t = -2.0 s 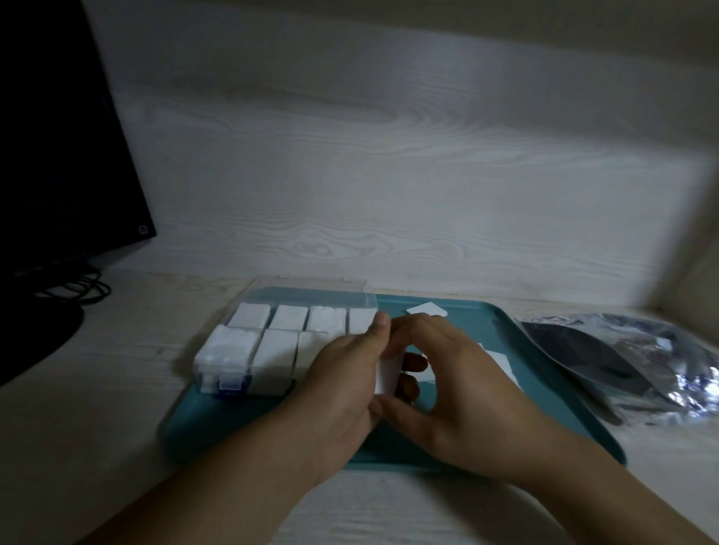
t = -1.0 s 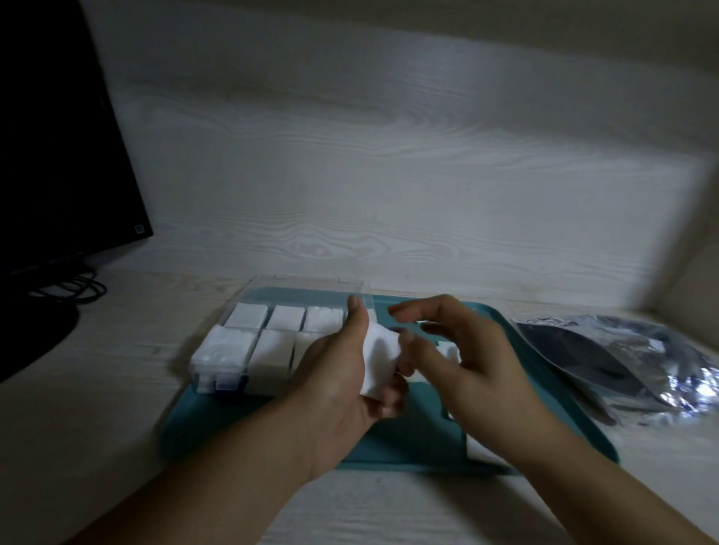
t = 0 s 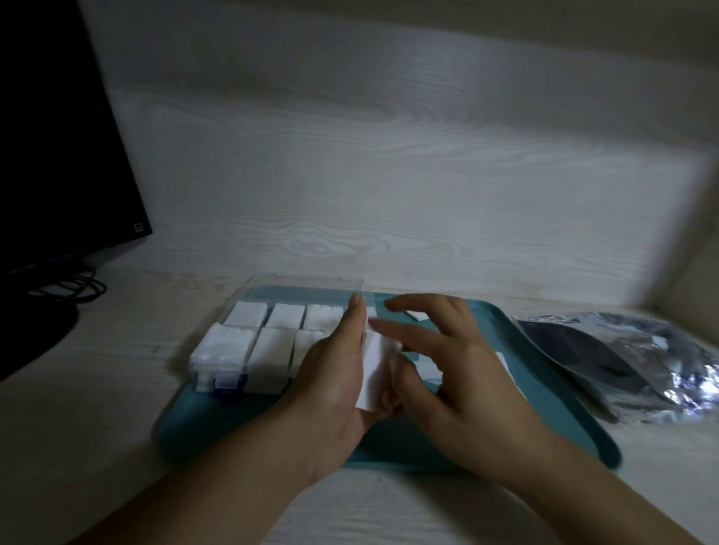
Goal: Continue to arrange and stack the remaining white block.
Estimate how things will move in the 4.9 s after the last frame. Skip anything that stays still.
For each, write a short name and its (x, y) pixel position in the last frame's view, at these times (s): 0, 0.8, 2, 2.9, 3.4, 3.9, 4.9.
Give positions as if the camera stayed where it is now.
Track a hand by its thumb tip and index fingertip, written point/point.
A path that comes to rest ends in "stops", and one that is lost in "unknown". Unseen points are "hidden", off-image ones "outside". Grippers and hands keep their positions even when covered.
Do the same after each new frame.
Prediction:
small stack of white cotton pads: (376, 370) (410, 339) (355, 353) (372, 369) hidden hidden hidden
stack of white cotton pads: hidden hidden hidden hidden (467, 354) (473, 362) (394, 353)
left hand: (359, 297)/(421, 322) (409, 327)/(427, 359) (345, 349)/(342, 352) (373, 378)/(384, 357) (394, 370)/(413, 340) (411, 399)/(418, 377) (374, 303)/(433, 314)
right hand: (400, 356)/(369, 310) (423, 322)/(411, 315) (364, 333)/(360, 334) (403, 381)/(369, 375) (481, 357)/(478, 342) (475, 372)/(461, 345) (400, 348)/(389, 328)

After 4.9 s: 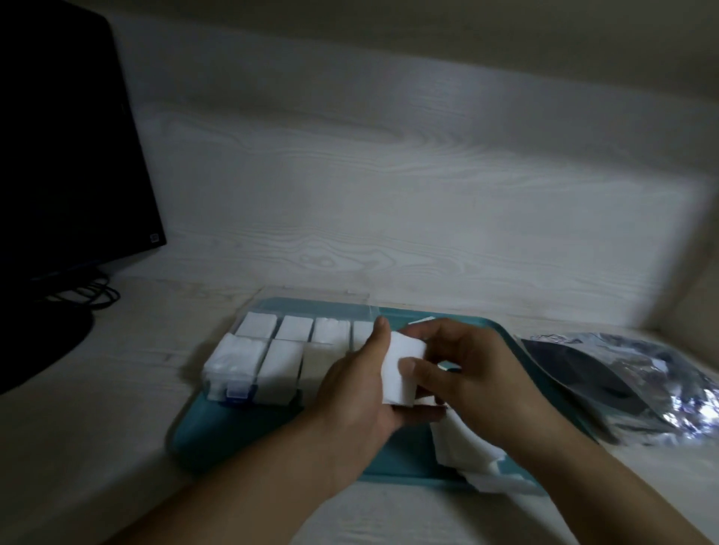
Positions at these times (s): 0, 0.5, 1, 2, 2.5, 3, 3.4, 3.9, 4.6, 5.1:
stack of white cotton pads: (401, 369) (389, 367) (395, 371) (403, 359) (400, 375) (388, 395) (390, 405) (386, 403) (385, 399) (308, 334)
white cotton pad: hidden hidden hidden hidden hidden (400, 362) (406, 368) (401, 364) (402, 358) (414, 347)
left hand: (383, 320)/(439, 332) (373, 316)/(424, 343) (371, 315)/(427, 345) (385, 319)/(413, 330) (399, 344)/(417, 344) (400, 334)/(432, 353) (410, 342)/(442, 361) (403, 337)/(434, 358) (401, 338)/(432, 358) (402, 329)/(423, 359)
right hand: (407, 364)/(397, 345) (380, 410)/(384, 341) (383, 416)/(380, 340) (394, 394)/(410, 319) (408, 360)/(404, 313) (417, 343)/(399, 333) (424, 342)/(412, 330) (419, 339)/(408, 339) (424, 334)/(402, 325) (428, 337)/(417, 330)

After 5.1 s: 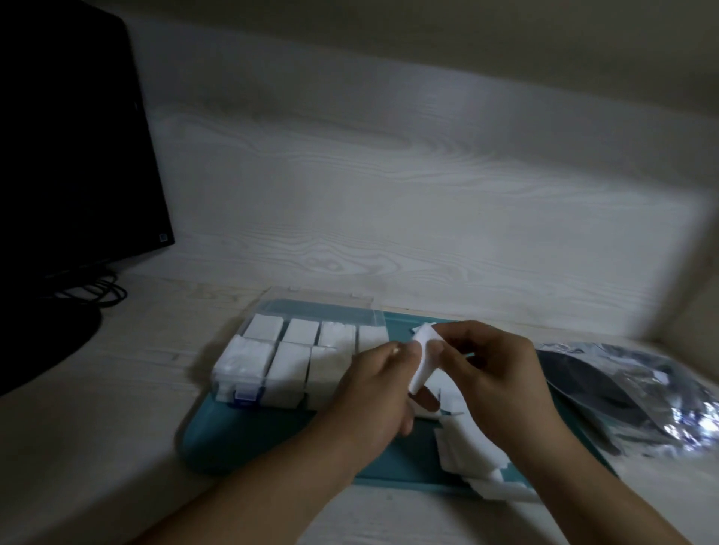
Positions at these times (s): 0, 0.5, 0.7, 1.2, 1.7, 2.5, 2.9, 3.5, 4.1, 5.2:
stack of white cotton pads: (319, 339) (252, 278) (252, 295) (273, 321) (274, 324) (266, 314) (302, 373) (309, 412) (321, 416) (314, 414)
white cotton pad: (425, 355) (322, 285) (307, 318) (303, 330) stops
left hand: (412, 337)/(431, 367) (263, 281)/(269, 297) (251, 295)/(265, 299) (274, 320)/(285, 318) (273, 322)/(289, 314) (265, 316)/(279, 314) (313, 318)/(346, 349) (310, 338)/(349, 383) (339, 346)/(364, 378) (332, 354)/(355, 369)
right hand: (437, 345)/(426, 338) (341, 273)/(335, 270) (315, 304)/(310, 302) (308, 318)/(310, 313) (303, 314)/(310, 313) (324, 308)/(318, 319) (343, 339)/(328, 338) (327, 394)/(322, 388) (363, 354)/(352, 340) (368, 354)/(351, 337)

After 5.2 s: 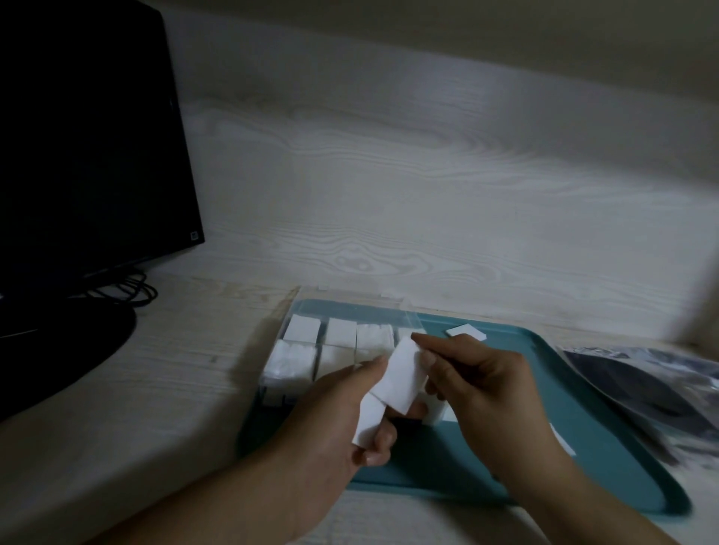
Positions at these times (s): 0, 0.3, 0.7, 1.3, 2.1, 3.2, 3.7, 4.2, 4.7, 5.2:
stack of white cotton pads: (368, 421) (315, 307) (240, 309) (257, 320) (260, 318) (362, 391) (369, 398) (373, 420) (338, 358) (349, 333)
white cotton pad: (401, 374) (397, 321) (302, 318) (300, 327) stops
white cotton pad: hidden hidden hidden hidden hidden hidden hidden (389, 381) (429, 338) (392, 321)
left hand: (386, 359)/(407, 375) (334, 296)/(360, 306) (264, 309)/(264, 329) (276, 326)/(281, 325) (278, 320)/(277, 333) (359, 325)/(392, 384) (365, 331)/(416, 373) (375, 343)/(411, 382) (360, 361)/(365, 338) (373, 323)/(373, 321)
right hand: (423, 359)/(410, 342) (416, 314)/(405, 312) (316, 302)/(318, 302) (303, 317)/(309, 313) (327, 310)/(323, 319) (391, 374)/(365, 355) (392, 374)/(388, 381) (400, 366)/(394, 359) (442, 319)/(436, 322) (398, 300)/(395, 301)

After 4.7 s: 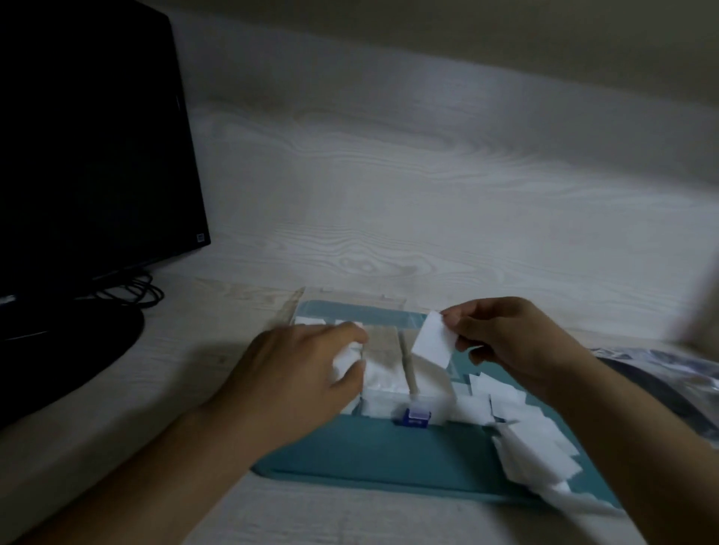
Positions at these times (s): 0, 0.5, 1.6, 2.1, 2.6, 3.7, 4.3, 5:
stack of white cotton pads: (347, 360) (357, 335) (370, 333) (370, 320) (360, 323) (416, 386) (465, 400) (470, 449)
white cotton pad: (435, 339) (398, 323) (391, 339) (388, 341) hidden hidden (386, 340) (386, 340)
bunch of white cotton pads: (534, 454) (534, 454) (534, 454) (534, 454) hidden (546, 453) (531, 445) (509, 432)
left hand: (369, 362)/(373, 340) (381, 325)/(381, 323) (367, 336)/(372, 352) (365, 324)/(374, 340) (359, 268)/(401, 318) (432, 350)/(448, 362) (478, 370)/(505, 379) (476, 359)/(533, 401)
right hand: (448, 321)/(442, 324) (403, 302)/(401, 303) (392, 323)/(394, 324) (387, 334)/(393, 330) (382, 305)/(366, 293) (506, 399)/(493, 386) (518, 403)/(507, 386) (475, 391)/(466, 385)

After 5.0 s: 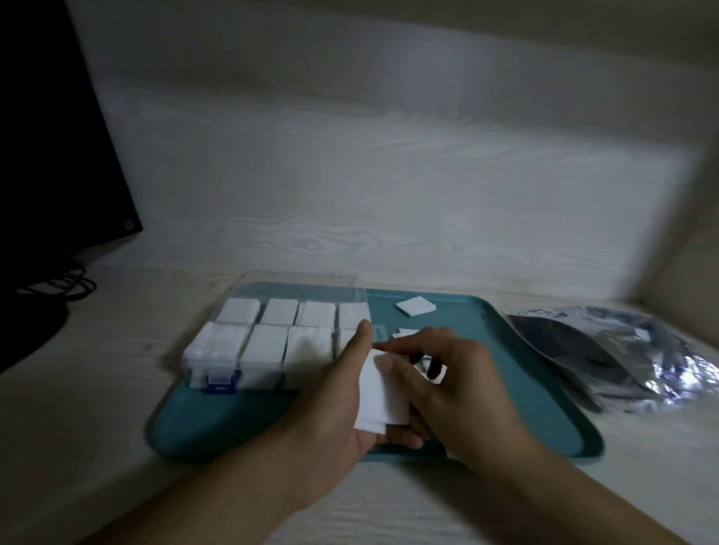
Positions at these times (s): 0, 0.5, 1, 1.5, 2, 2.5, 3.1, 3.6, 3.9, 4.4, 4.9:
stack of white cotton pads: (372, 410) (374, 396) (371, 395) (374, 397) (368, 396) (381, 394) (370, 393) (370, 388) (371, 406) (376, 390) (381, 391)
thin stack of white cotton pads: hidden hidden hidden (470, 432) (398, 375) hidden hidden hidden hidden hidden hidden
fanned bunch of white cotton pads: (447, 381) (447, 381) (447, 381) (447, 381) hidden hidden (451, 382) (451, 377) (400, 379) (381, 386) (385, 389)
left hand: (379, 322)/(437, 359) (397, 380)/(421, 345) (391, 366)/(411, 340) (392, 358)/(406, 361) (367, 324)/(424, 361) (410, 356)/(424, 361) (380, 338)/(400, 364) (389, 349)/(410, 351) (365, 322)/(414, 353) (364, 317)/(406, 333) (335, 320)/(375, 304)
right hand: (384, 354)/(375, 349) (356, 440)/(359, 307) (345, 448)/(354, 300) (444, 424)/(422, 418) (395, 370)/(397, 360) (389, 372)/(395, 380) (447, 376)/(440, 337) (454, 348)/(439, 340) (413, 353)/(400, 338) (384, 431)/(377, 308) (331, 353)/(329, 276)

